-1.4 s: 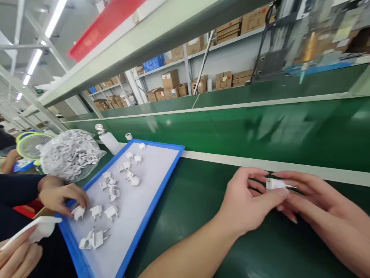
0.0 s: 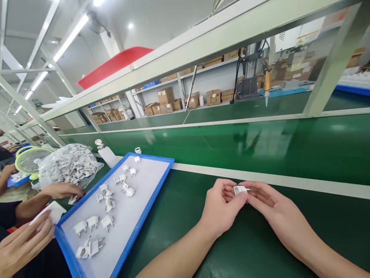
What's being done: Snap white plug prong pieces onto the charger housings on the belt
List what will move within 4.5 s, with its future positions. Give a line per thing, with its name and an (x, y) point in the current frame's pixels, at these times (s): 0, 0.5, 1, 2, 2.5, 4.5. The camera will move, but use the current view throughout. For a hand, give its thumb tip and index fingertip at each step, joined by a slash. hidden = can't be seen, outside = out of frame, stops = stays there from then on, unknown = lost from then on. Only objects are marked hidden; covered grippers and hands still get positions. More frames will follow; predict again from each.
white plug prong piece: (240, 190) hidden hidden (270, 238) (275, 238) (269, 228)
white charger housing with circuit board: (138, 151) (138, 151) (168, 148) (264, 241) (261, 241) (240, 234)
left hand: (248, 195)/(240, 187) (165, 152)/(163, 148) (173, 152)/(173, 148) (283, 260)/(268, 232) (284, 267)/(273, 238) (273, 248)/(273, 222)

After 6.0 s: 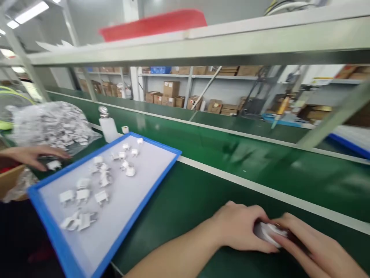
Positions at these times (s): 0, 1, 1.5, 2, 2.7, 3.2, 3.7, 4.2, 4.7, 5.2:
white plug prong piece: hidden (290, 247) (315, 247) (305, 253) (295, 228) stops
white charger housing with circuit board: (264, 232) (268, 253) (272, 254) (271, 259) (278, 251) (280, 252) (283, 256) (288, 254) (287, 251) (285, 251)
left hand: (281, 256)/(267, 225) (278, 268)/(266, 252) (287, 264)/(281, 259) (274, 267)/(276, 257) (267, 256)/(284, 251) (268, 256)/(283, 247) (286, 265)/(292, 251) (285, 264)/(300, 252) (282, 264)/(300, 250) (280, 261)/(298, 249)

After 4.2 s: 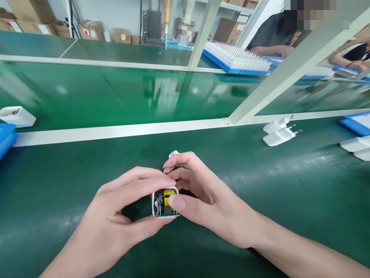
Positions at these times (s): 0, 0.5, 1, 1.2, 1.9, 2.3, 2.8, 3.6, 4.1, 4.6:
white plug prong piece: (173, 156) (173, 156) (173, 156) (173, 159) (182, 179) (165, 197) (166, 196) (168, 189) (340, 158) (339, 156)
white charger housing with circuit board: (165, 202) (167, 198) (166, 197) (166, 195) (166, 193) (165, 193) (166, 191) (166, 183) (318, 160) (319, 159)
left hand: (168, 209)/(177, 189) (166, 209)/(177, 186) (165, 206)/(176, 186) (167, 205)/(174, 187) (165, 209)/(165, 199) (168, 207)/(163, 198) (166, 209)/(162, 198) (170, 217)/(166, 193) (169, 209)/(173, 190) (171, 191)/(172, 178)
right hand: (167, 198)/(169, 173) (167, 204)/(169, 177) (163, 202)/(168, 177) (178, 173)/(176, 161) (177, 195)/(164, 166) (167, 208)/(156, 196) (162, 204)/(159, 202) (163, 199)/(168, 202) outside (209, 97)/(216, 88)

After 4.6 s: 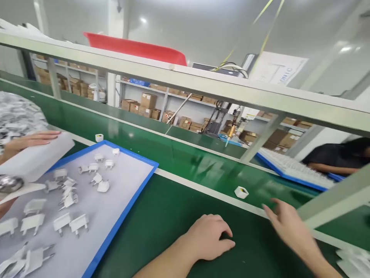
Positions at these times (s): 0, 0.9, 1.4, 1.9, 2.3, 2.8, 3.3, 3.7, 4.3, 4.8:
white charger housing with circuit board: (241, 192) hidden hidden (209, 223) (224, 232) (232, 231) (233, 232) (233, 233) (223, 226) (223, 224)
white plug prong piece: (103, 186) (103, 186) (104, 181) (168, 187) (234, 228) (226, 237) (223, 242) (220, 240) stops
left hand: (235, 246)/(233, 240) (228, 231)/(223, 218) unknown
right hand: (258, 198)/(263, 194) (233, 234)/(230, 220) (106, 188)/(107, 180) (169, 189)/(173, 187) (235, 228)/(228, 219) (228, 235)/(226, 235) (225, 239)/(223, 240) (228, 238)/(225, 245) stops

